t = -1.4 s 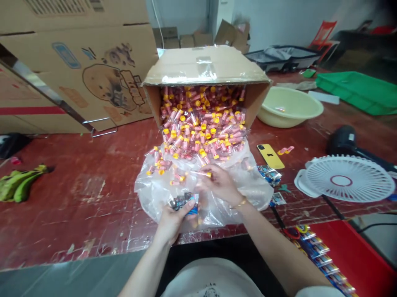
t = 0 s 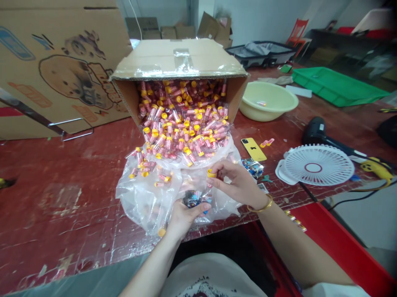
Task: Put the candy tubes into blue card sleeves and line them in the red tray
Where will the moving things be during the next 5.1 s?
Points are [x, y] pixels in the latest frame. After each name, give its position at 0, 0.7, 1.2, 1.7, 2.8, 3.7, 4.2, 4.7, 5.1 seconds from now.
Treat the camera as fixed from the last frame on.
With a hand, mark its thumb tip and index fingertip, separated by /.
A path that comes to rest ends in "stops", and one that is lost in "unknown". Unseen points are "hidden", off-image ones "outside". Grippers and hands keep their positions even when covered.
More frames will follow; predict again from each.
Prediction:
stack of blue card sleeves: [197, 201] [203, 194] [207, 195] [207, 200] [154, 211] [186, 203] [188, 198] [193, 199] [201, 205]
pink candy tube with yellow cap: [210, 181] [216, 194] [224, 196] [312, 237] hidden hidden hidden hidden hidden
pink candy tube with yellow cap: hidden hidden hidden hidden [162, 185] [202, 187] [197, 201] [205, 199] [265, 201]
left hand: [210, 203]/[207, 204] [216, 197]/[213, 193] [218, 196]/[214, 192] [223, 204]/[212, 199] [163, 206]/[166, 205] [201, 209]/[194, 203] [198, 189]/[201, 190] [207, 198]/[207, 197] [213, 200]/[210, 194]
right hand: [209, 180]/[213, 178] [209, 210]/[217, 184] [217, 211]/[228, 186] [302, 238]/[320, 236] [166, 189]/[163, 188] [205, 192]/[199, 174] [189, 225]/[196, 190] [198, 217]/[206, 189] [256, 210]/[277, 195]

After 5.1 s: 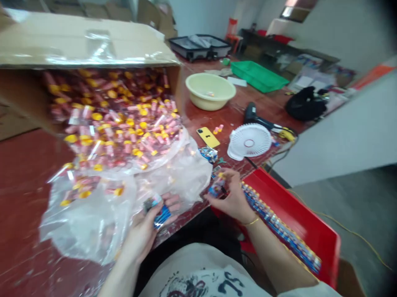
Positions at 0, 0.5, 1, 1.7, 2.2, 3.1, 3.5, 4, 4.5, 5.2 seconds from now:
stack of blue card sleeves: [158, 210] [169, 208] [165, 212] [138, 209] [147, 208] [153, 204] [165, 212] [176, 214] [162, 213] [147, 207]
pink candy tube with yellow cap: [217, 185] [263, 202] hidden hidden hidden hidden hidden hidden hidden hidden
pink candy tube with yellow cap: hidden hidden hidden [154, 157] [144, 185] [168, 196] [236, 182] [265, 205] hidden hidden
left hand: [168, 201]/[169, 195] [185, 203]/[177, 195] [178, 206]/[173, 201] [146, 202]/[151, 201] [160, 206]/[157, 208] [168, 197]/[173, 196] [179, 205]/[178, 200] [188, 210]/[185, 208] [174, 206]/[173, 207] [157, 199]/[159, 198]
right hand: [212, 195]/[225, 177] [258, 202]/[266, 200] [261, 196]/[271, 190] [153, 159]/[154, 153] [144, 181]/[149, 178] [164, 216]/[166, 189] [228, 192]/[241, 176] [258, 210]/[269, 203] [216, 171]/[215, 168] [168, 159]/[172, 147]

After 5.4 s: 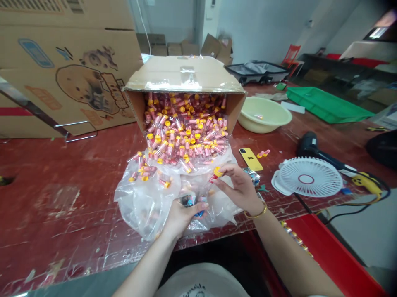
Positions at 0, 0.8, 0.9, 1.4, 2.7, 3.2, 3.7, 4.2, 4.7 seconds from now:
stack of blue card sleeves: [194, 204] [191, 196] [191, 196] [198, 201] [195, 207] [160, 212] [170, 208] [187, 206] [191, 197]
pink candy tube with yellow cap: [213, 177] [202, 200] [204, 197] [214, 201] hidden hidden hidden hidden hidden
pink candy tube with yellow cap: [164, 180] [164, 180] [164, 180] [164, 180] [164, 180] [163, 178] [196, 180] [198, 188] [206, 202]
left hand: [206, 204]/[202, 202] [204, 187]/[208, 189] [205, 187]/[209, 190] [212, 199]/[213, 196] [211, 213]/[202, 206] [171, 210]/[167, 210] [182, 206]/[182, 206] [200, 207]/[194, 207] [203, 190]/[206, 193]
right hand: [216, 182]/[219, 174] [199, 219]/[206, 189] [199, 216]/[208, 188] [205, 215]/[215, 192] [319, 267]/[336, 266] [167, 182]/[164, 180] [195, 182]/[199, 172] [199, 186]/[202, 183] [199, 223]/[205, 190]

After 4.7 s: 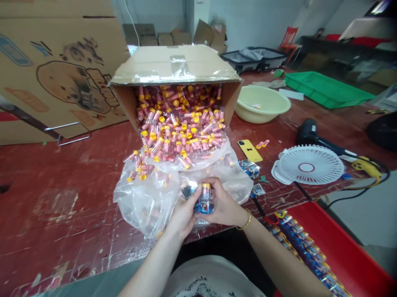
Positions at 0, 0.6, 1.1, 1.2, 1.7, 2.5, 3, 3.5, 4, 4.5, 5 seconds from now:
stack of blue card sleeves: [190, 194] [196, 197] [197, 196] [201, 196] [219, 201] [189, 206] [183, 203] [190, 200] [189, 200] [195, 200] [202, 202]
pink candy tube with yellow cap: [206, 197] [211, 197] [212, 197] [214, 197] [358, 275] hidden hidden hidden hidden hidden hidden
pink candy tube with yellow cap: hidden hidden hidden hidden hidden hidden [196, 162] [204, 175] [202, 192] [210, 198] [228, 197]
left hand: [202, 186]/[205, 189] [214, 197]/[211, 195] [215, 196]/[213, 194] [217, 196]/[214, 195] [233, 205]/[222, 196] [200, 201]/[196, 201] [189, 196]/[191, 197] [205, 206]/[200, 200] [202, 195]/[202, 194] [210, 200]/[208, 197] [213, 200]/[211, 194]
right hand: [199, 219]/[203, 185] [204, 213]/[210, 186] [206, 215]/[214, 187] [207, 216]/[216, 187] [343, 273]/[370, 274] [239, 188]/[242, 186] [195, 169]/[198, 157] [206, 179]/[208, 169] [200, 214]/[203, 185] [201, 216]/[207, 190] [219, 209]/[230, 188]

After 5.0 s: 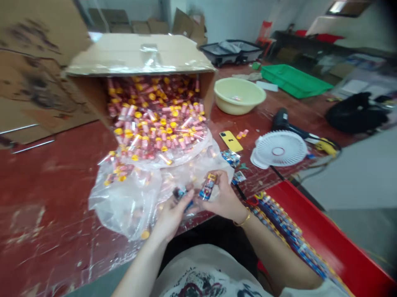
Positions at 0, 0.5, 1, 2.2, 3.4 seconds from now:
stack of blue card sleeves: [183, 196] [194, 198] [192, 196] [174, 196] [176, 194]
pink candy tube with yellow cap: [207, 187] [307, 238] hidden hidden hidden
pink candy tube with yellow cap: hidden hidden hidden [178, 176] [189, 189]
left hand: [193, 192]/[193, 187] [209, 202]/[200, 197] [200, 193]/[195, 193] [186, 192]/[186, 192] [190, 190]/[190, 192]
right hand: [199, 200]/[209, 178] [300, 245]/[313, 238] [280, 205]/[284, 202] [178, 174]/[182, 167] [184, 207]/[187, 181]

